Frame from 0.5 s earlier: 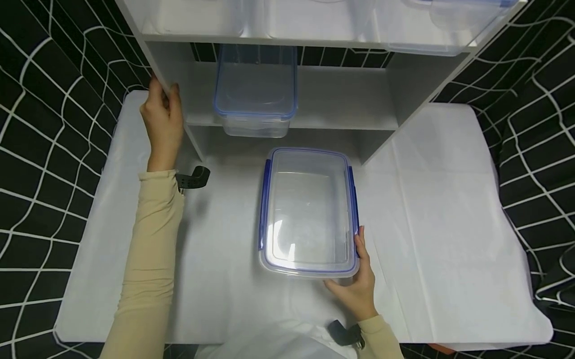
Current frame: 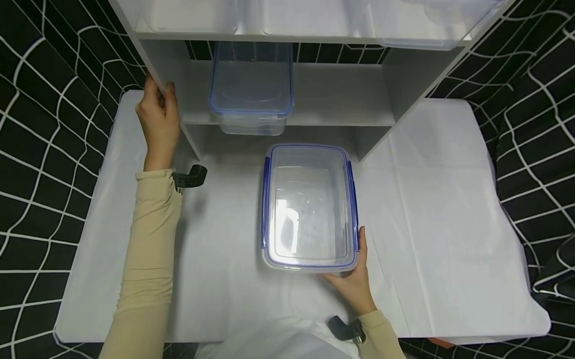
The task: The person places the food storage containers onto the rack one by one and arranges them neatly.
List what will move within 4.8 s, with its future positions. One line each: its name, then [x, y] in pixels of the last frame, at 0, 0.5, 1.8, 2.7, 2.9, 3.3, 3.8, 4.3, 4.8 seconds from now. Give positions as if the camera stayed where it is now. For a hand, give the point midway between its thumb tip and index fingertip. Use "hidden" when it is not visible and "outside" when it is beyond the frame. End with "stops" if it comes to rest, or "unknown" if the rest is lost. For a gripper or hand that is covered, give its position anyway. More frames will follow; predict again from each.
large clear food container with blue clip lid: [310, 207] [309, 205] [313, 200] [370, 205] [392, 198] [376, 163] [358, 123] [356, 104] [356, 98]
right hand: [348, 245] [338, 245] [343, 238] [409, 248] [428, 249] [415, 215] [395, 179] [387, 156] [388, 152]

